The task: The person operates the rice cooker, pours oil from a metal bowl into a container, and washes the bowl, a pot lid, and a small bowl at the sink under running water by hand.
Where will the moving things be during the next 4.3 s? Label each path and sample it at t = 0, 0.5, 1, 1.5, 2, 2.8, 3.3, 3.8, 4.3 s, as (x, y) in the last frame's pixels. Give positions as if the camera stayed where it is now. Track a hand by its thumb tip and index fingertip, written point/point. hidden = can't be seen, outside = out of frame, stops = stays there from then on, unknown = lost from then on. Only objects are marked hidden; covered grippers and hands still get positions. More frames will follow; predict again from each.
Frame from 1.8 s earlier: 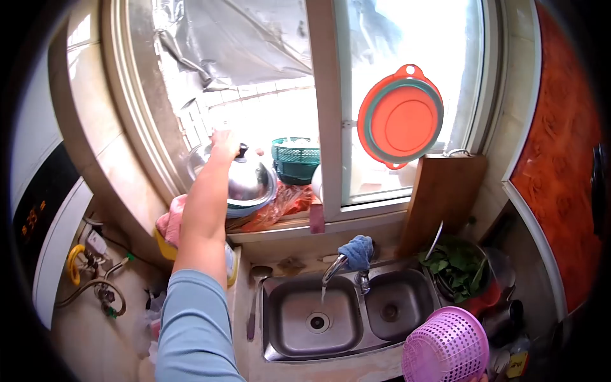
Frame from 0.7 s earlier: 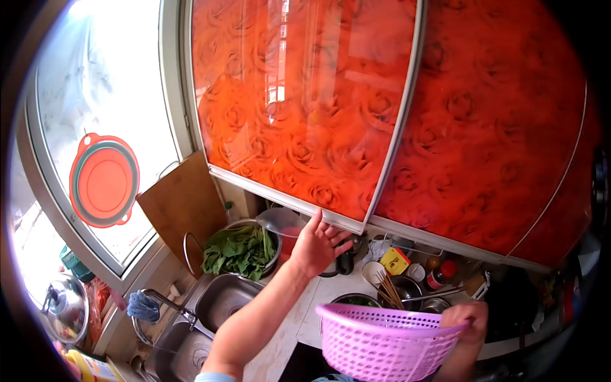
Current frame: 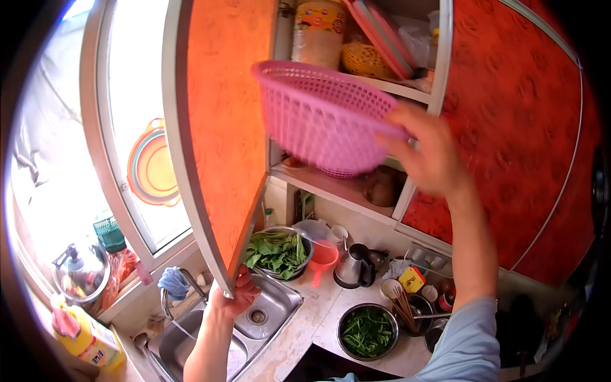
pink plastic colander basket: (327, 118) (310, 98) (327, 111) hidden hidden hidden hidden hidden hidden
red rose-patterned cabinet door: (224, 124) (220, 129) (226, 128) (327, 145) (346, 169) (319, 155) stops
small white bowl: (390, 288) (390, 288) (390, 288) (390, 288) (390, 288) (391, 287) (394, 273) (254, 336) (189, 338)
left hand: (232, 263)/(240, 270) (223, 261)/(231, 269) (235, 264)/(239, 272) (317, 245)/(338, 246) (364, 212)/(374, 228) (344, 226)/(350, 237) (280, 328)/(285, 331) (235, 335)/(247, 327) (174, 337)/(177, 334)
right hand: (382, 141)/(384, 127) (322, 73)/(315, 66) (330, 119)/(333, 118) (371, 111)/(374, 114) (388, 277)/(385, 279) (394, 280)/(396, 278) (404, 270)/(407, 271) (258, 322)/(265, 322) (190, 338)/(195, 329)

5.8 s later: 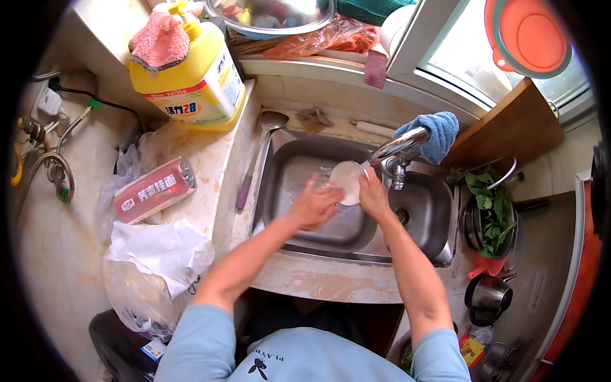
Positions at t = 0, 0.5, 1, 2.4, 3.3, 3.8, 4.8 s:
small white bowl: (347, 182) (343, 189) (335, 171) (345, 178) (296, 221) (449, 278) (468, 324)
left hand: (336, 212)/(345, 195) (349, 171)/(337, 171) (318, 179)/(316, 158) (359, 216)/(359, 200) (308, 184)/(308, 178) (396, 208)/(392, 204) (382, 257)/(380, 244)
right hand: (362, 176)/(363, 166) (361, 188)/(352, 179) (357, 166)/(339, 163) (361, 173)/(359, 168) (299, 223)/(291, 221) (455, 286)/(459, 274) (471, 333)/(471, 330)

